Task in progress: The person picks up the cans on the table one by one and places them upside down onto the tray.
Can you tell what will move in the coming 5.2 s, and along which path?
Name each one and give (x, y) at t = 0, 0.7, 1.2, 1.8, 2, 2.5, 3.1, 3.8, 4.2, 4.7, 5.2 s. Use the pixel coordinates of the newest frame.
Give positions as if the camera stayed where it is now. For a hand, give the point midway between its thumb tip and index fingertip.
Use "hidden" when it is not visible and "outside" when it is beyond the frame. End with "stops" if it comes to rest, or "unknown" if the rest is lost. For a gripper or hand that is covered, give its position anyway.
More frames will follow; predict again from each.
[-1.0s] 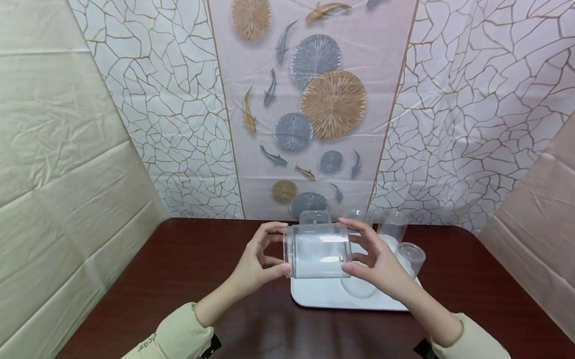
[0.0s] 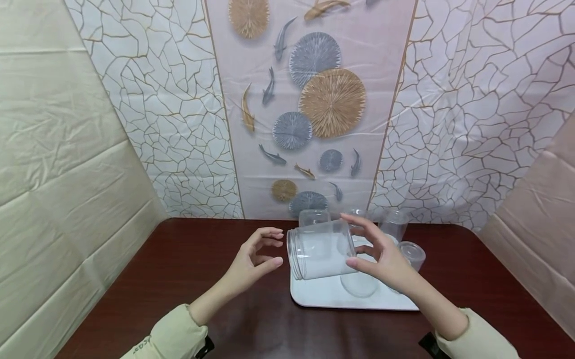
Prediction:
clear plastic jar: (322, 250) (320, 233) (318, 231) (321, 234) (320, 233) (319, 240) (316, 246) (318, 256) (318, 263) stops
left hand: (288, 244) (294, 244) (299, 256) (302, 270) stops
right hand: (349, 236) (345, 219) (339, 217) (337, 219) (335, 220) (329, 225) (320, 233) (316, 242) (315, 249) (313, 255) (312, 257)

